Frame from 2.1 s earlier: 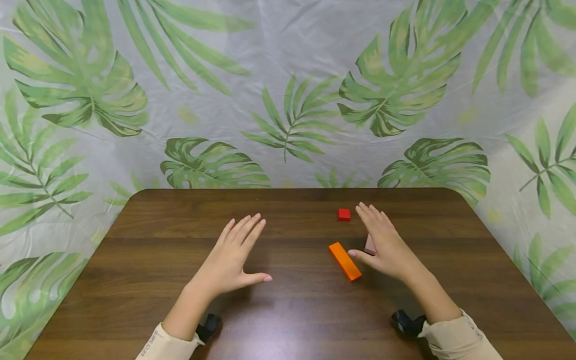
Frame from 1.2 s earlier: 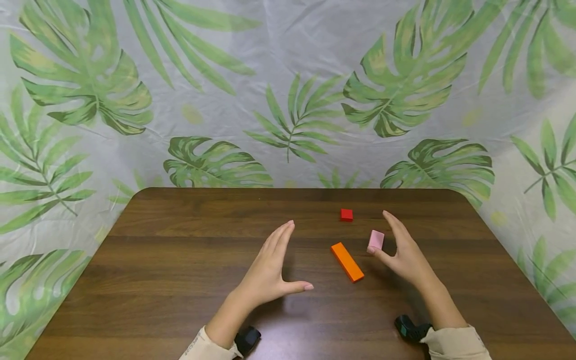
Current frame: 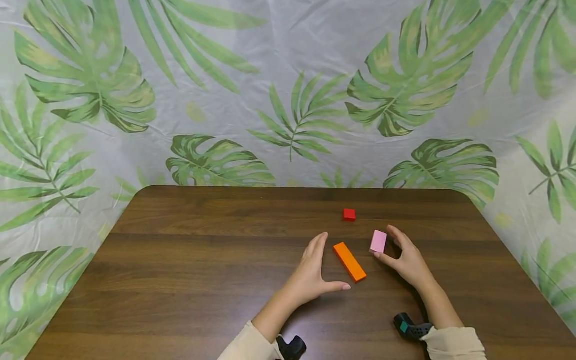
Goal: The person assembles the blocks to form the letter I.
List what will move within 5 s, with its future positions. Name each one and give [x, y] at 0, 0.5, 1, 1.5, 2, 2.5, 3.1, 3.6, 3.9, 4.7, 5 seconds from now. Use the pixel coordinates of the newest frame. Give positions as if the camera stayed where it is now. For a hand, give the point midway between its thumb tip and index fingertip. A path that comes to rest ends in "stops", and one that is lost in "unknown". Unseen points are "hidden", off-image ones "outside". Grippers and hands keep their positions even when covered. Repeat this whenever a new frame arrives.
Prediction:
long orange block: [350, 262] [350, 262] [350, 262] [351, 261] [350, 260] [351, 259] [343, 260] [328, 259] [321, 257] [306, 257] [305, 257]
left hand: [341, 256] [345, 259] [349, 260] [350, 260] [350, 259] [351, 258] [343, 259] [329, 257] [322, 255] [307, 254] [306, 254]

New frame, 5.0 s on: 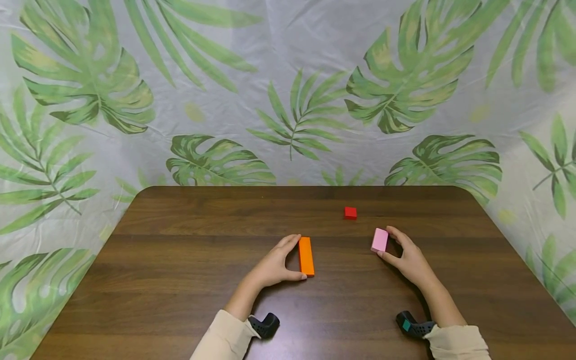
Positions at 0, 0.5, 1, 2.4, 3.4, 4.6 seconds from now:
pink block: [380, 240] [380, 240] [380, 240] [379, 240] [371, 239] [340, 256]

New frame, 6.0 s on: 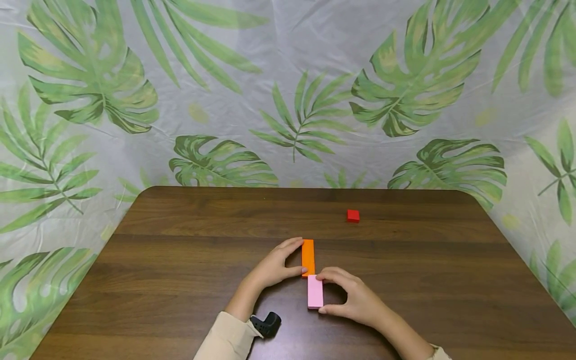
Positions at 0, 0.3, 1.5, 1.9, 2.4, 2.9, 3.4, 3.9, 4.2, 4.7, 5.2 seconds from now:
right hand: [321, 293] [318, 298] [316, 299] [315, 297] [316, 296] [315, 295] [318, 284] [320, 279] [324, 272] [333, 247] [343, 224]

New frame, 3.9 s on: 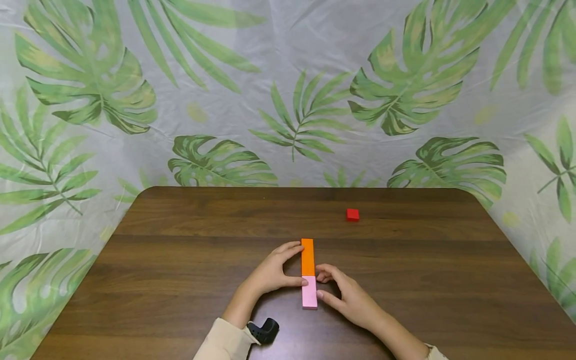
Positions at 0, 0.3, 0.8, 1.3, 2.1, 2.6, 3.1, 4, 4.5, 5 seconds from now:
small red block: [353, 215] [353, 215] [353, 215] [353, 215] [353, 215] [352, 216] [350, 219] [346, 218] [340, 217] [331, 218]
right hand: [320, 278] [324, 271] [333, 246] [342, 223] [354, 212] [355, 213] [355, 216] [348, 217] [342, 216] [334, 217]

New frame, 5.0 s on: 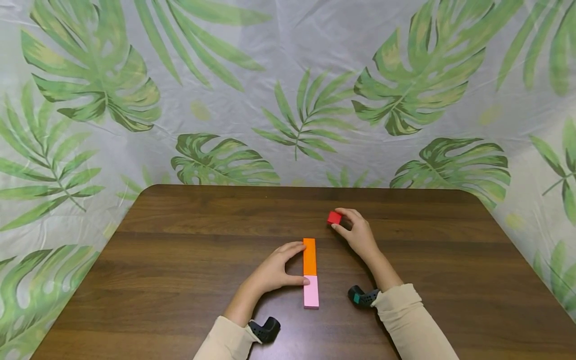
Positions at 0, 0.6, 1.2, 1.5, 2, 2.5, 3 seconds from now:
small red block: [334, 218] [320, 221] [311, 223] [308, 225] [308, 225] [308, 226] hidden
right hand: [336, 217] [323, 219] [314, 222] stops

